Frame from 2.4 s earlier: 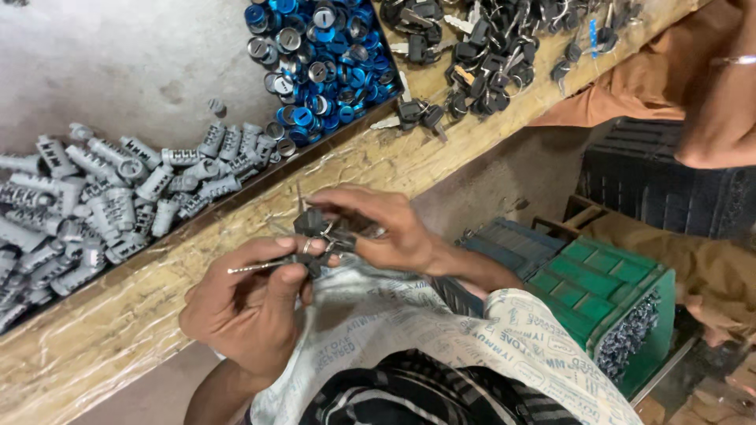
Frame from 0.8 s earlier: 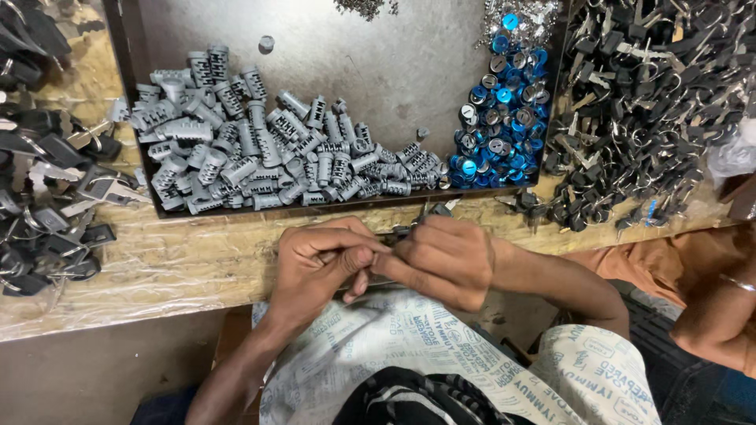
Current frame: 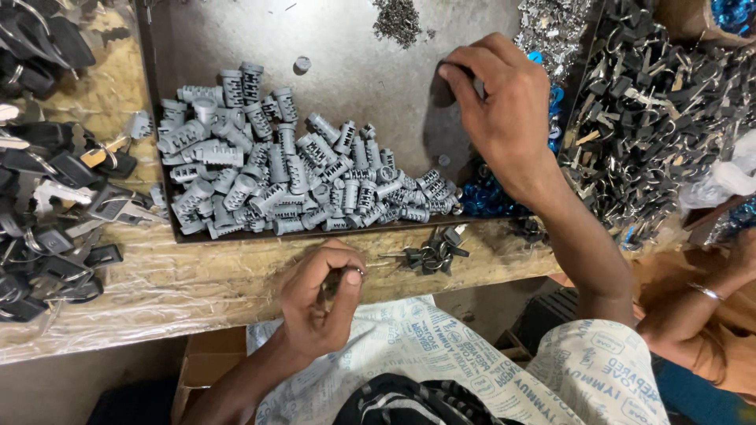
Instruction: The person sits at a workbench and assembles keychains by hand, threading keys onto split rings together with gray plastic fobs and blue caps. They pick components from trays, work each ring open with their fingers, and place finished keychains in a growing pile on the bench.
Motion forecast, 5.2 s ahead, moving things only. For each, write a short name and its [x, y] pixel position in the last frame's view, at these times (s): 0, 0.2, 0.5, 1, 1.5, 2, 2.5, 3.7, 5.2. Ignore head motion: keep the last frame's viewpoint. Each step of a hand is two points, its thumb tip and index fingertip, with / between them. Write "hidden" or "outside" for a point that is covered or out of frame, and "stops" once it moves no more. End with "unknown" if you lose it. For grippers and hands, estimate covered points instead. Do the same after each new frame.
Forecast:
tiny silver metal plate: [360, 272] [368, 260] [380, 241] [408, 268] [410, 269] [404, 255] hidden [401, 261] [390, 264]
left hand: [352, 270]/[355, 271] [349, 257]/[355, 262] [370, 253]/[378, 249] [401, 277]/[405, 268] [399, 271]/[403, 267] [400, 265]/[396, 258] [378, 253]/[378, 248] [385, 255]/[394, 251] [383, 269]/[385, 267]
right hand: [446, 67]/[448, 57] [462, 106]/[459, 109] [449, 247]/[438, 247] [418, 265]/[414, 258] [422, 268]/[413, 263] [410, 253]/[412, 247] [364, 37]/[354, 18] [407, 269]/[419, 264] [438, 210]/[440, 180]

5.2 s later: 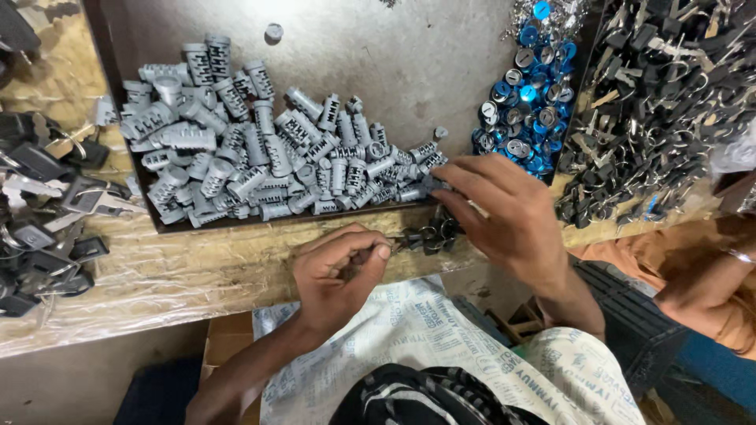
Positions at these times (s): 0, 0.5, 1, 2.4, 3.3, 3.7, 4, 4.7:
gray slotted lock cylinder: [433, 185] [417, 257] [411, 266] [279, 248] [266, 239] [260, 235] [297, 249] [413, 335]
left hand: [383, 248]/[385, 246] [382, 255]/[395, 261] [394, 271]/[395, 278] [273, 245]/[274, 242] [256, 224]/[268, 218] [243, 227]/[248, 224] [296, 244]/[298, 248] [417, 327]/[410, 306]
right hand: [437, 183]/[437, 150] [424, 255]/[432, 236] [414, 268]/[415, 252] [473, 120]/[478, 107] [405, 100]/[432, 100] [423, 99]/[437, 90] [450, 160]/[461, 162] [421, 346]/[432, 325]

